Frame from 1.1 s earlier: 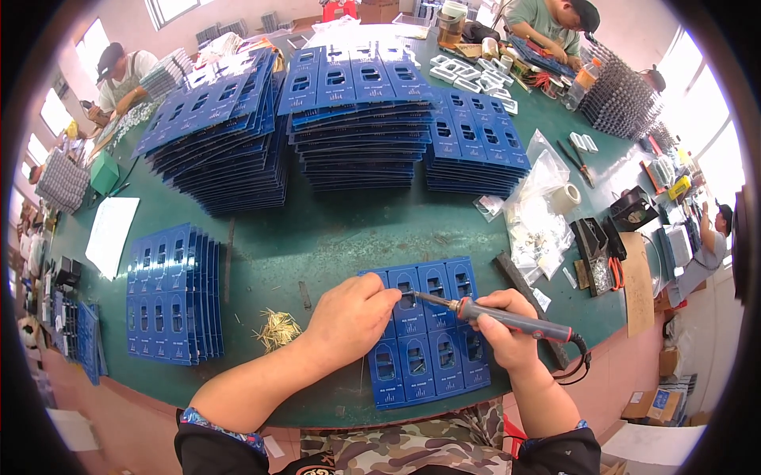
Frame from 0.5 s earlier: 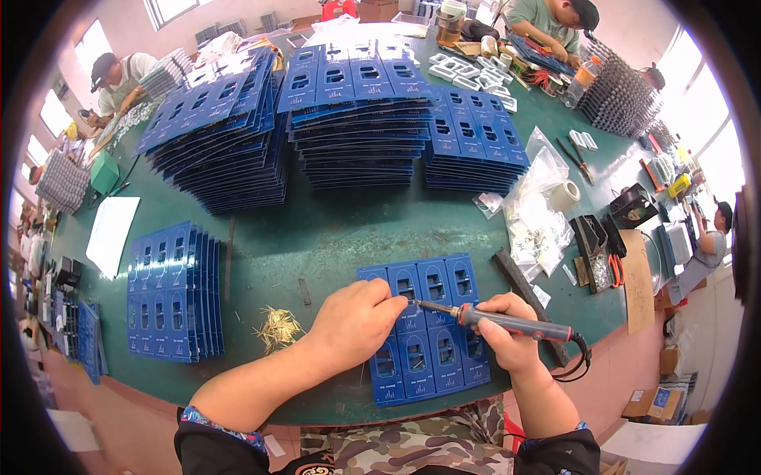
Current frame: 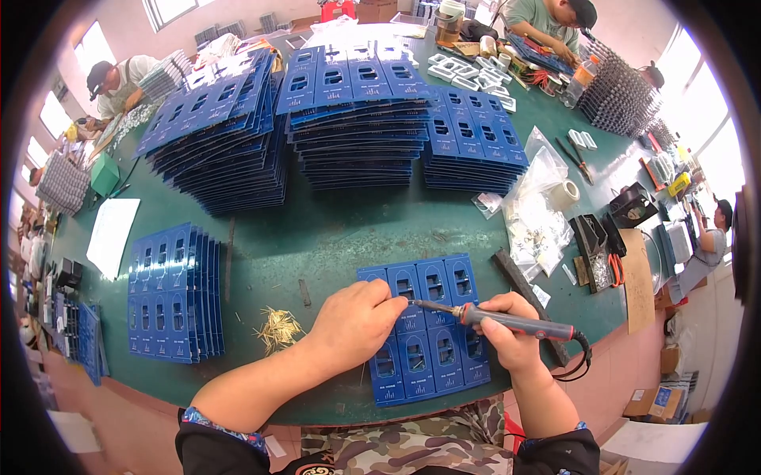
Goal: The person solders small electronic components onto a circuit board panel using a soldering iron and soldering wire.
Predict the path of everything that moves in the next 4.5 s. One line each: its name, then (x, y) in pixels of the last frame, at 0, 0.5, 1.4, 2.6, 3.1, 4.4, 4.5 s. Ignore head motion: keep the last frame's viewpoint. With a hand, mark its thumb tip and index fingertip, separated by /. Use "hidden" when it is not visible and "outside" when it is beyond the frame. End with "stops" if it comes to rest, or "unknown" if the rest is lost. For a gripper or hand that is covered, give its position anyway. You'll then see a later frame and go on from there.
grey and red soldering iron: (501, 319) (498, 323) (498, 324) (457, 339) (479, 324) (473, 327) (474, 327)
thin solder wire: (410, 300) (411, 302) (412, 301) (415, 352) (376, 306) stops
left hand: (393, 315)/(402, 305) (393, 317)/(403, 306) (394, 317)/(402, 307) (400, 365)/(401, 354) (358, 319)/(364, 311) stops
right hand: (481, 322)/(481, 312) (477, 327)/(479, 315) (476, 327)/(478, 315) (431, 346)/(435, 316) (454, 328)/(457, 313) (450, 333)/(452, 319) (450, 333)/(452, 319)

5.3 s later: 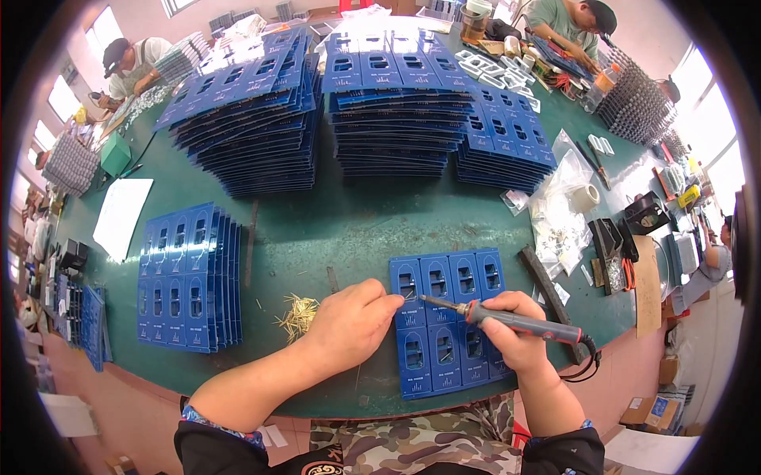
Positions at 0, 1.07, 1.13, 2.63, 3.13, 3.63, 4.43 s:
grey and red soldering iron: (505, 318) (499, 300) (499, 300) (500, 306) (497, 307) (516, 302) (532, 385)
thin solder wire: (410, 297) (408, 281) (408, 281) (409, 285) (410, 286) (407, 283) (487, 405)
left hand: (389, 312)/(396, 302) (391, 294)/(398, 284) (393, 293)/(398, 285) (392, 297)/(398, 288) (392, 300)/(401, 289) (388, 296)/(395, 285) (465, 424)/(464, 413)
right hand: (483, 322)/(485, 309) (474, 302)/(475, 288) (473, 303)/(475, 289) (475, 309)/(477, 294) (472, 311)/(475, 296) (490, 304)/(492, 289) (507, 390)/(528, 371)

